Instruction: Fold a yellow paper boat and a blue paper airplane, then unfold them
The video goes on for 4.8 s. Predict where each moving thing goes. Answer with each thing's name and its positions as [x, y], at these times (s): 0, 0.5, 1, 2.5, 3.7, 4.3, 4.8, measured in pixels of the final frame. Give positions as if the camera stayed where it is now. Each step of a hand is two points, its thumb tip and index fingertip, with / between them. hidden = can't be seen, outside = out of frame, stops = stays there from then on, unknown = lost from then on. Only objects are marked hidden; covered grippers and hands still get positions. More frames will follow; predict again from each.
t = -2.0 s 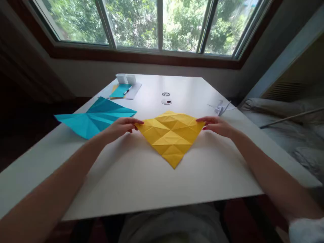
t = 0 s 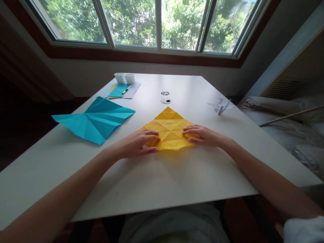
left hand: [157, 150]/[162, 142] [161, 144]/[162, 145] [155, 154]/[158, 137] [166, 151]/[169, 142] [151, 147]/[142, 151] [150, 147]/[140, 150] [151, 136]/[148, 126]
right hand: [189, 141]/[182, 135] [192, 137]/[183, 136] [192, 135]/[186, 136] [174, 153]/[167, 141] [193, 141]/[202, 147] [197, 137]/[204, 141] [191, 136]/[191, 125]

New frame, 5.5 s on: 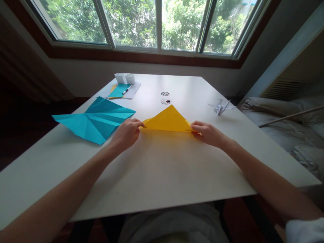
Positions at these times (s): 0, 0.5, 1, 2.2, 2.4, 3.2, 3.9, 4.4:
creased yellow paper sheet: [169, 122] [166, 135] [170, 148] [170, 141] [171, 143] [171, 136] [172, 143] [170, 150]
left hand: [139, 128]/[145, 127] [153, 138]/[152, 138] [151, 145]/[155, 133] [147, 140]/[146, 131] [148, 137]/[146, 131] [143, 135]/[144, 133] [142, 135]/[143, 139] [161, 148]/[169, 146]
right hand: [193, 133]/[188, 133] [183, 166]/[176, 153] [191, 141]/[187, 134] [195, 134]/[198, 134] [195, 133]/[197, 133] [198, 131]/[200, 132] [201, 130]/[197, 133] [186, 140]/[177, 138]

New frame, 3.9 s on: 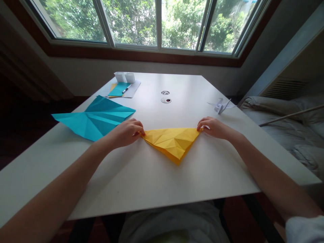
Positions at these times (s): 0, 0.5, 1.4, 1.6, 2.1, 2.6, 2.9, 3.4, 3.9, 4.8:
creased yellow paper sheet: [173, 142] [171, 149] [172, 149] [172, 150] [172, 150] [165, 146] [166, 145] [171, 136] [170, 135] [177, 161]
left hand: [143, 134]/[144, 138] [162, 147]/[170, 145] [168, 151]/[166, 138] [165, 153]/[157, 138] [160, 156]/[149, 138] [156, 152]/[148, 131] [155, 157]/[156, 136] [167, 155]/[169, 155] [168, 151]/[170, 150] [162, 140]/[162, 138]
right hand: [202, 129]/[198, 132] [187, 139]/[178, 137] [180, 148]/[178, 138] [186, 146]/[190, 139] [193, 138]/[197, 136] [178, 159]/[171, 154] [179, 160]/[172, 154] [178, 156]/[175, 148] [178, 150]/[177, 149] [184, 141]/[178, 137]

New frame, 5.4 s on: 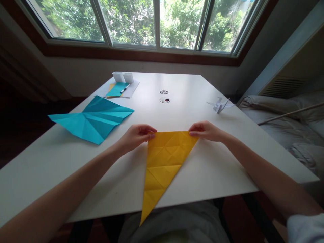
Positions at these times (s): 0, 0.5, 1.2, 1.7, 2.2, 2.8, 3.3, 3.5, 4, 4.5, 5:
creased yellow paper sheet: [166, 159] [166, 158] [163, 155] [164, 153] [163, 152] [164, 155] [165, 155] [165, 154] [164, 155] [164, 154] [169, 154]
left hand: [156, 137]/[157, 133] [157, 137]/[158, 132] [154, 133]/[155, 130] [153, 133]/[153, 127] [153, 131]/[152, 127] [156, 133]/[155, 128] [155, 134]/[155, 129] [156, 132]/[154, 128] [155, 132]/[154, 130] [155, 132]/[154, 130] [156, 135]/[155, 133]
right hand: [190, 134]/[188, 135] [190, 135]/[188, 130] [196, 130]/[194, 128] [196, 130]/[194, 128] [198, 131]/[194, 128] [194, 133]/[193, 134] [195, 133]/[192, 133] [195, 133]/[193, 133] [196, 133]/[195, 132] [198, 131]/[196, 131] [195, 127]/[193, 128]

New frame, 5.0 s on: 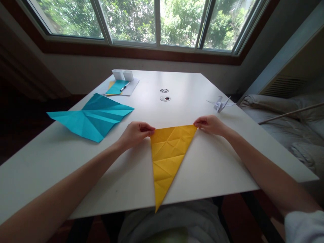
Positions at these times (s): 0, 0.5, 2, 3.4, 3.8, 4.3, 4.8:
creased yellow paper sheet: [169, 153] [168, 135] [165, 140] [158, 170] [152, 160] [154, 155] [155, 149]
left hand: [156, 132]/[155, 131] [150, 129]/[149, 128] [164, 139]/[160, 139] [161, 150]/[167, 136] [157, 140]/[160, 135] [155, 134]/[155, 131] [154, 130]/[153, 126]
right hand: [196, 125]/[194, 126] [171, 163]/[167, 159] [177, 152]/[172, 151] [177, 140]/[172, 132] [181, 143]/[182, 137] [185, 134]/[184, 132] [190, 130]/[189, 128]

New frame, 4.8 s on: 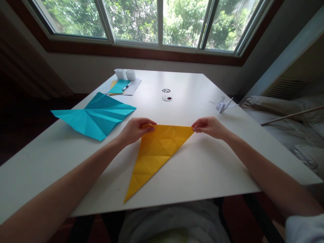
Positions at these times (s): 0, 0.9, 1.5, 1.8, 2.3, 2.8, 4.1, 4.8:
creased yellow paper sheet: [158, 148] [160, 152] [165, 151] [166, 150] [169, 143] [165, 146] [169, 138] [165, 133]
left hand: [158, 129]/[156, 126] [158, 130]/[162, 128] [156, 130]/[160, 128] [156, 130]/[160, 127] [156, 126]/[158, 123] [154, 130]/[156, 132] [152, 133]/[155, 125] [151, 133]/[156, 123]
right hand: [194, 130]/[192, 128] [186, 128]/[182, 124] [166, 146]/[171, 128] [184, 135]/[187, 123] [174, 152]/[169, 131] [166, 154]/[159, 135] [176, 139]/[171, 132] [183, 146]/[177, 140]

